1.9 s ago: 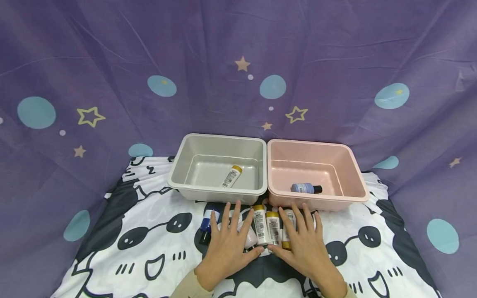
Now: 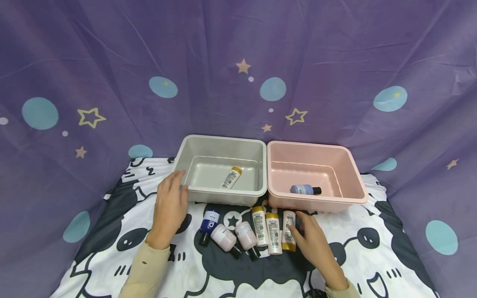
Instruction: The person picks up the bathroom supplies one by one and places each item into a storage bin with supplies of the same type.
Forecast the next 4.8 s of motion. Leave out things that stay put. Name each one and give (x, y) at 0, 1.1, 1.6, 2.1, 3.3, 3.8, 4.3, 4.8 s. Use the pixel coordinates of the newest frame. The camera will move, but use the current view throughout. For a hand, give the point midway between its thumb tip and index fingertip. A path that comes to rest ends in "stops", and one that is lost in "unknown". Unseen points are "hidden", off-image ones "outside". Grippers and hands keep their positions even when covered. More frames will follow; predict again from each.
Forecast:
white bottle with gold cap: (288, 230) (286, 229) (287, 231) (287, 224) (236, 144) (233, 151) (213, 173) (213, 173)
left hand: (180, 179) (166, 178) stops
right hand: (287, 219) (281, 220) (282, 222) (282, 213) (234, 139) (231, 147) (235, 141) (259, 156)

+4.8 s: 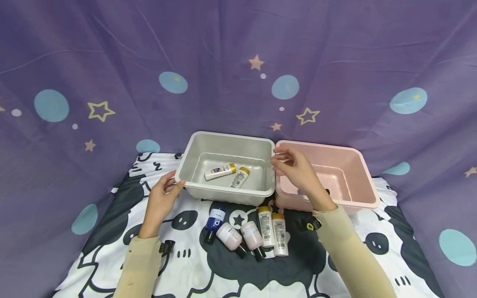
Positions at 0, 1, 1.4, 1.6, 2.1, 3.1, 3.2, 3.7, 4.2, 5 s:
white bottle with gold cap: (279, 234) (279, 234) (279, 234) (279, 234) (280, 235) (279, 235) (279, 235) (283, 233) (284, 224) (275, 169)
right hand: (267, 156) (285, 218) (281, 226) (279, 227) (276, 224) (274, 225) (274, 225) (278, 222) (280, 214) (272, 161)

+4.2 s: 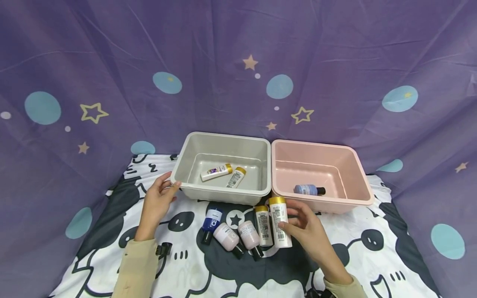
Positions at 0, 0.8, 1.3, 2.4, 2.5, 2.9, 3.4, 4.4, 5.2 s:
white bottle with gold cap: (280, 223) (270, 168) (246, 145) (223, 175) stops
right hand: (276, 213) (268, 161) (244, 138) (234, 140) (234, 138) (247, 142) (269, 167) (272, 214) (259, 218)

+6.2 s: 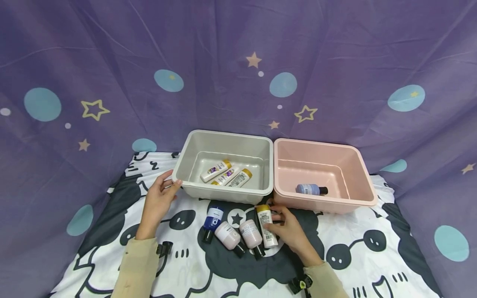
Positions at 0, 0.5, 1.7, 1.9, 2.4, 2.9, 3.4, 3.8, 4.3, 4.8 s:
white bottle with gold cap: (267, 226) (273, 227) (263, 160) (256, 147) (240, 140) (228, 178) stops
left hand: (171, 174) (171, 174) (171, 174) (171, 174) (171, 174) (171, 175) (172, 174) (171, 174) (171, 175) (172, 185)
right hand: (262, 217) (267, 218) (259, 151) (252, 138) (236, 133) (234, 140) (235, 136) (239, 135) (250, 138) (268, 155)

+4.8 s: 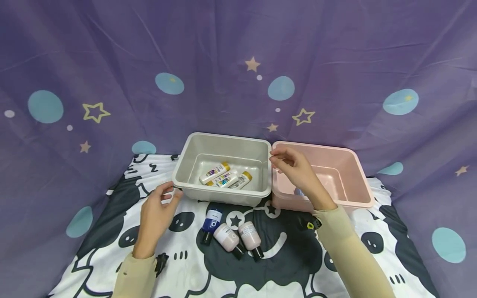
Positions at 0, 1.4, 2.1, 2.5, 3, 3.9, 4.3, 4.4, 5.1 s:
dark blue bottle with black cap: (211, 224) (211, 224) (212, 223) (212, 224) (212, 224) (221, 221) (244, 207) (252, 202) (300, 162)
left hand: (172, 186) (212, 208) (205, 209) (207, 212) (208, 212) (216, 207) (238, 196) (244, 190) (293, 155)
right hand: (266, 156) (360, 188) (362, 196) stops

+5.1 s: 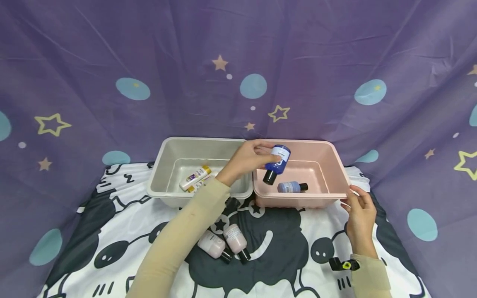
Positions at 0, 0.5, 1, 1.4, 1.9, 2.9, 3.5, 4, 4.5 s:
dark blue bottle with black cap: (277, 163) (294, 154) (283, 176) stops
left hand: (272, 153) (290, 146) (286, 152) (288, 146) (266, 156) (222, 206) (206, 222) (204, 234) (202, 235)

